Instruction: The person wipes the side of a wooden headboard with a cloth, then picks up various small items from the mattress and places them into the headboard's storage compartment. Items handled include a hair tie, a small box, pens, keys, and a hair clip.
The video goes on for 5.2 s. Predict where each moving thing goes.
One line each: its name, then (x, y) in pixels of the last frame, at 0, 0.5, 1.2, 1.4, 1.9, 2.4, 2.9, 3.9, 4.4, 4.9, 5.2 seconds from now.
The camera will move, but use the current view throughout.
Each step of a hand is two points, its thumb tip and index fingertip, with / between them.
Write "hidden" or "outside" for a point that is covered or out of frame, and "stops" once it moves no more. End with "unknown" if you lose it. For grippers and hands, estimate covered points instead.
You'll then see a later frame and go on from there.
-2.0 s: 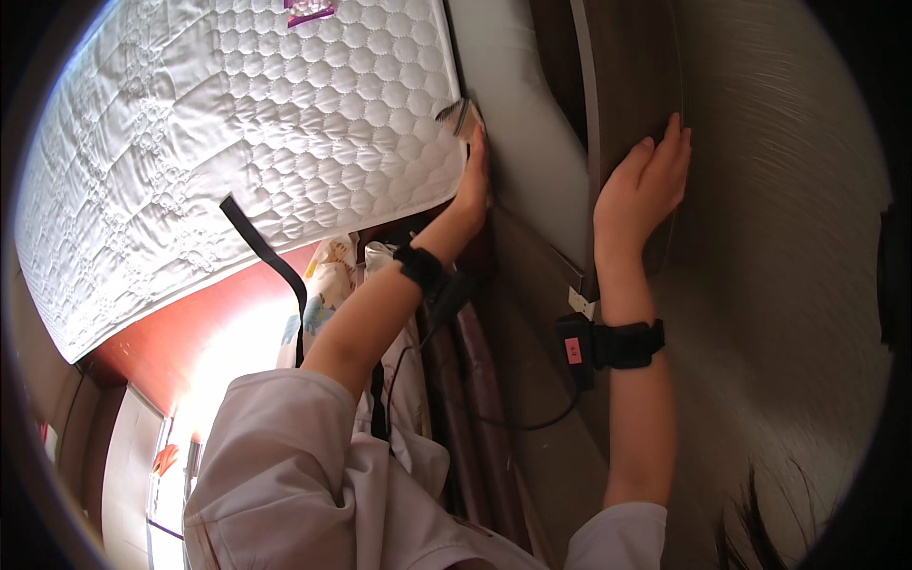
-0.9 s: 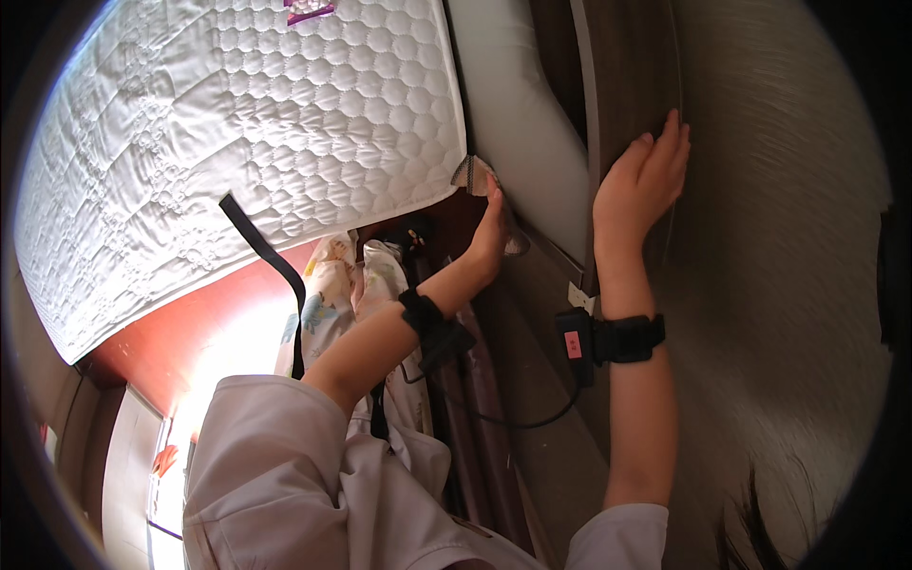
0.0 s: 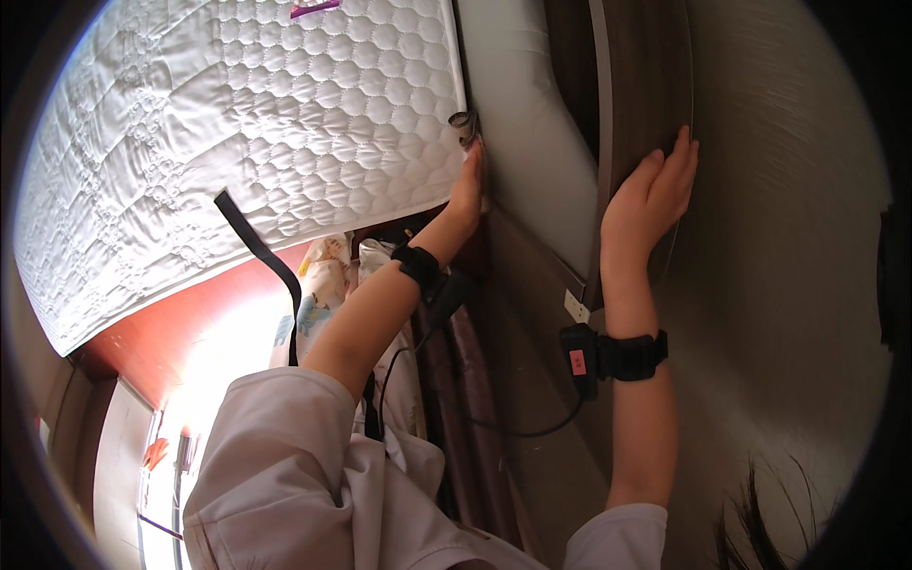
beige striped cloth: (465, 128) (474, 172) (511, 226) (539, 252) (488, 208) (478, 211) (480, 205) (492, 179) (578, 209) (636, 148) (663, 198)
left hand: (472, 152)/(480, 139) (473, 183)/(484, 178) (522, 267)/(530, 234) (529, 322)/(552, 267) (505, 255)/(505, 209) (487, 201)/(493, 198) (457, 199)/(458, 191) (504, 201)/(519, 192) (511, 163)/(566, 108) (231, 103)/(241, 71) (228, 112)/(234, 100)
right hand: (658, 151)/(683, 128) (657, 154)/(684, 129) (657, 149)/(684, 126) (657, 145)/(682, 124) (655, 144)/(682, 122) (660, 149)/(684, 125) (665, 164)/(687, 136) (560, 184)/(592, 144) (619, 212)/(649, 179) (651, 189)/(684, 183) (602, 144)/(617, 111)

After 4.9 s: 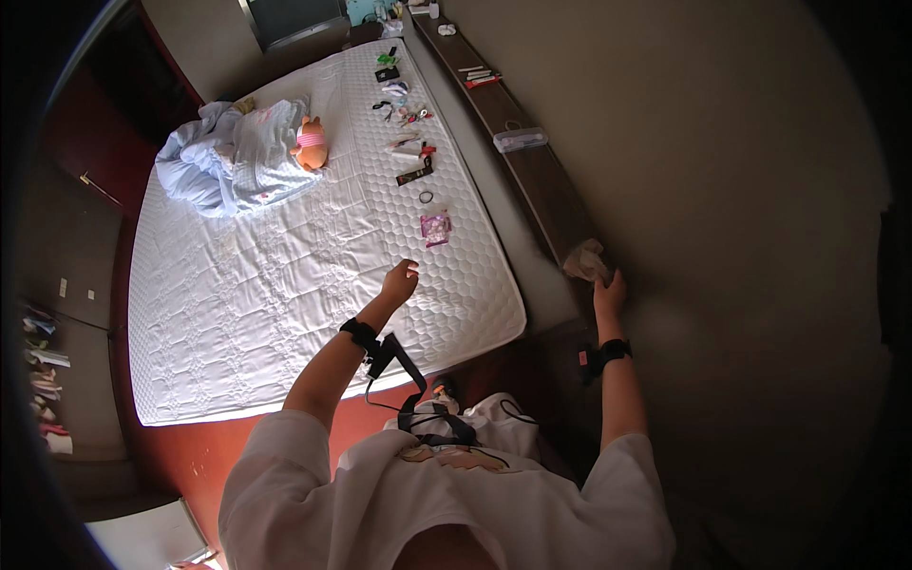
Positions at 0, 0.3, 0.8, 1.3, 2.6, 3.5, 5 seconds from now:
purple snack bag: (435, 228) (435, 228) (435, 228) (435, 228) (531, 219) hidden hidden
left hand: (411, 277)/(414, 265) (398, 289)/(399, 286) (409, 289)/(405, 292) (428, 243)/(409, 241) (540, 222)/(535, 216) (556, 263)/(558, 259) (414, 248)/(379, 237)
right hand: (599, 273)/(618, 262) (555, 258)/(555, 245) (468, 304)/(489, 272) (454, 313)/(496, 280) (450, 310)/(489, 277) (448, 314)/(489, 280) (457, 316)/(497, 280)

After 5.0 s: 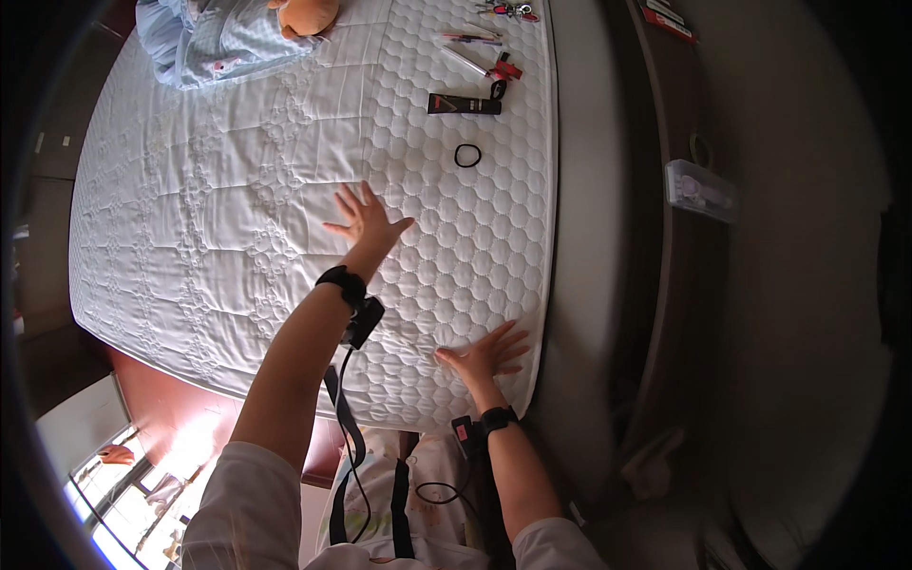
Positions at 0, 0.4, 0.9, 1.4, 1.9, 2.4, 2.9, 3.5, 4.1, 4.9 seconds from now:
thin black hair tie: (467, 155) (467, 155) (480, 179) (597, 248) (645, 334) hidden hidden hidden hidden hidden
black cosmetic tube: (465, 104) (465, 104) (465, 104) (465, 104) (465, 104) (465, 104) (454, 103) (471, 119) (455, 127) (623, 170)
left hand: (414, 224)/(365, 184) (407, 239)/(337, 195) (409, 240)/(341, 197) (401, 240)/(338, 196) (398, 240)/(336, 195) (406, 244)/(340, 200) (407, 252)/(340, 209) (403, 258)/(337, 214) (407, 254)/(340, 213) (403, 251)/(343, 210)
right hand: (438, 352)/(516, 323) (475, 239)/(483, 211) (475, 195)/(479, 188) (580, 274)/(587, 267) (632, 335)/(641, 335) (538, 244)/(550, 221) (470, 128)/(468, 100) (477, 150)/(473, 135) (454, 144)/(459, 122) (619, 184)/(634, 151)

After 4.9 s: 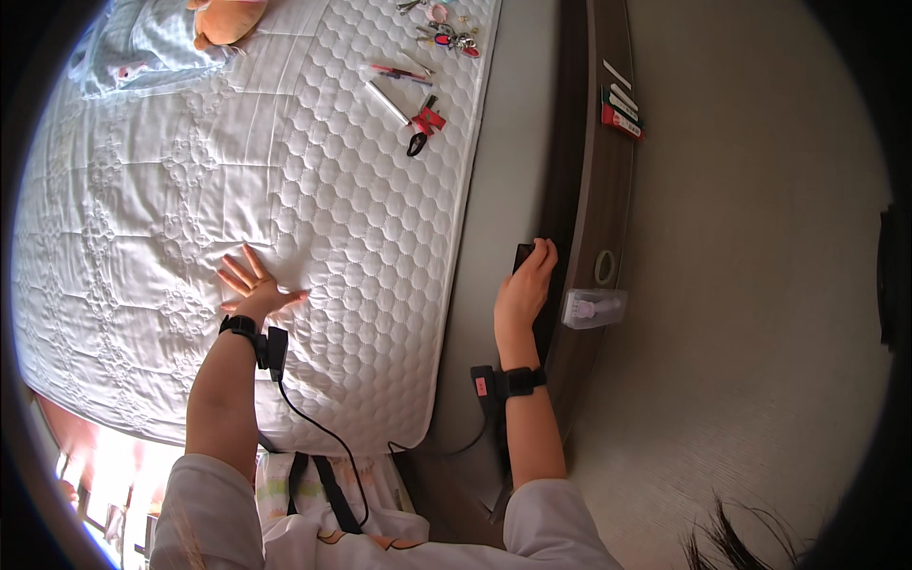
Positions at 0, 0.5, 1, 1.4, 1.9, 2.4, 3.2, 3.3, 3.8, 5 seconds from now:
black cosmetic tube: (526, 258) (537, 250) (538, 244) (548, 244) stops
small red packet: (428, 121) (428, 121) (428, 121) (428, 121) (428, 121) (432, 122) (573, 188) (573, 186) (589, 178) (581, 173)
small white stick: hidden hidden hidden hidden hidden hidden (429, 128) (429, 128) (429, 128) (494, 123)
left hand: (307, 296)/(246, 250) (308, 294)/(244, 246) (310, 293)/(244, 245) (278, 206)/(241, 188) (269, 179)/(238, 164) stops
right hand: (519, 264)/(540, 239) (525, 241)/(559, 234) (524, 234)/(574, 229) (447, 219)/(453, 206) (428, 141)/(444, 123) (428, 129)/(432, 123) (580, 186)/(591, 188) (581, 186)/(592, 188) (565, 183)/(582, 174) (482, 138)/(486, 125)

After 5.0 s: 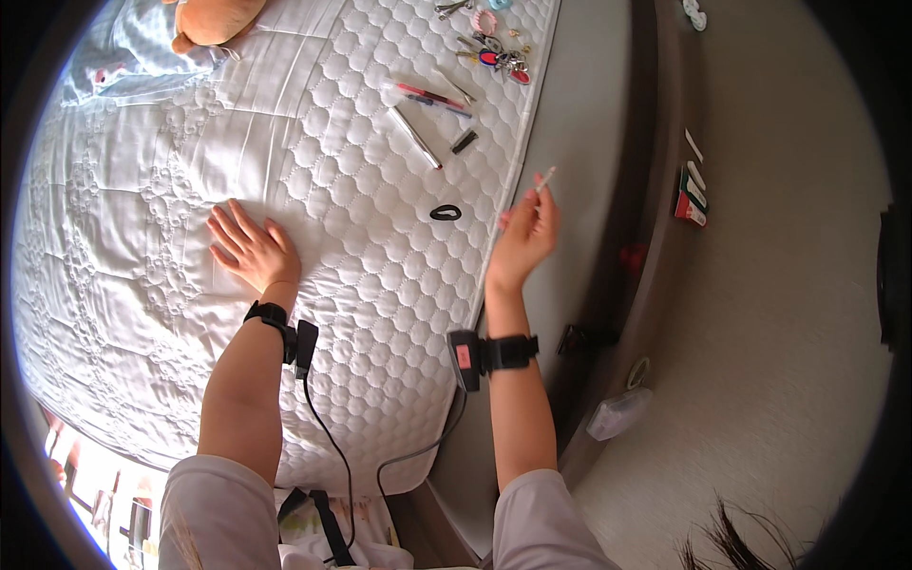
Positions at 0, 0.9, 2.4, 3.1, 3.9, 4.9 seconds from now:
small white stick: (544, 181) hidden (600, 280) (619, 224) hidden hidden
right hand: (528, 198)/(534, 182) (595, 283)/(611, 272) (604, 284)/(608, 275) (624, 226)/(622, 213) (453, 206)/(459, 195) (573, 268)/(591, 254)

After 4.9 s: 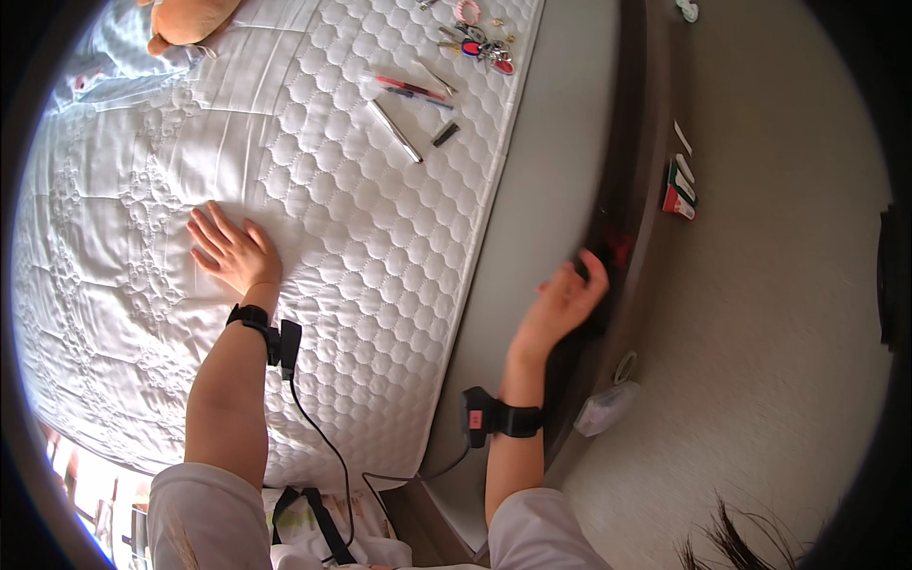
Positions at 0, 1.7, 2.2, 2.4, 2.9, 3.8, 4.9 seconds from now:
silver pen: (396, 130) (396, 130) (427, 134) (572, 127) (624, 131) hidden (633, 120)
right hand: (558, 262)/(576, 248) (500, 222)/(510, 194) (424, 170)/(431, 168) (558, 157)/(562, 137) (614, 112)/(612, 116) (609, 101)/(624, 106) (400, 114)/(407, 103)

